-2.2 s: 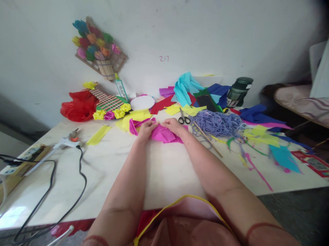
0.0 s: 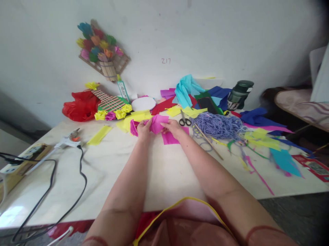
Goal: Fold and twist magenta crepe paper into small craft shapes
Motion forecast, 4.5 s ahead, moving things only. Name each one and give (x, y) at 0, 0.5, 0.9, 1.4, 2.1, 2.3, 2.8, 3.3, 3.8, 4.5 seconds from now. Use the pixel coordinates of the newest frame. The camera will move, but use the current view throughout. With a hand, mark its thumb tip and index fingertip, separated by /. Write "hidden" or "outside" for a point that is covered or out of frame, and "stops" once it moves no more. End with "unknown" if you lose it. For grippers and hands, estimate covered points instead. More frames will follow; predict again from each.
magenta crepe paper piece: (159, 124) (160, 129) (160, 130) (160, 129) (161, 129) (161, 130) (160, 131) stops
left hand: (152, 118)/(150, 122) (160, 126)/(156, 126) (160, 125)/(156, 128) (158, 123)/(157, 126) (157, 125)/(157, 124) (156, 125)/(156, 123) (156, 125)/(156, 123) (159, 126)/(156, 124) (159, 126)/(156, 121) (160, 126)/(158, 122)
right hand: (159, 124)/(161, 124) (163, 127)/(165, 127) (163, 126)/(167, 127) (163, 124)/(167, 127) (166, 125)/(164, 124) (166, 125)/(163, 122) (167, 125)/(163, 124) (164, 126)/(162, 125) (163, 127)/(160, 121) (161, 125)/(165, 127)

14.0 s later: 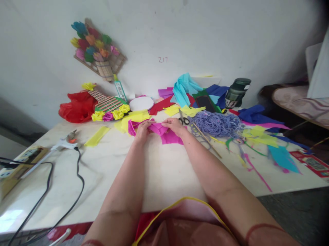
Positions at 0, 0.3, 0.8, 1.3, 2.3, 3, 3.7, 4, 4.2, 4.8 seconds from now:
left hand: (152, 123)/(154, 122) (155, 123)/(154, 127) (157, 124)/(155, 127) (156, 123)/(155, 128) (158, 125)/(155, 129) (155, 121)/(155, 122) (155, 121)/(153, 122) (155, 121)/(154, 122) (155, 121)/(154, 122) (157, 122)/(156, 123)
right hand: (161, 125)/(162, 125) (161, 125)/(161, 125) (161, 125)/(161, 126) (160, 125)/(161, 127) (161, 122)/(164, 126) (159, 122)/(162, 126) (164, 117)/(163, 121) (162, 122)/(163, 121) (163, 121)/(163, 122) (160, 122)/(163, 125)

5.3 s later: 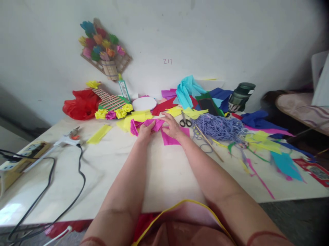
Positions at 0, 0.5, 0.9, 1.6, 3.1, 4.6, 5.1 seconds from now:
left hand: (157, 121)/(155, 121) (155, 121)/(152, 120) (156, 122)/(153, 121) (156, 124)/(156, 122) (160, 125)/(161, 123) (163, 126)/(164, 127) (157, 121)/(161, 126)
right hand: (164, 128)/(157, 119) (161, 129)/(153, 125) (158, 129)/(154, 128) (156, 125)/(158, 127) (160, 123)/(161, 126) (161, 125)/(165, 127) (163, 125)/(165, 126)

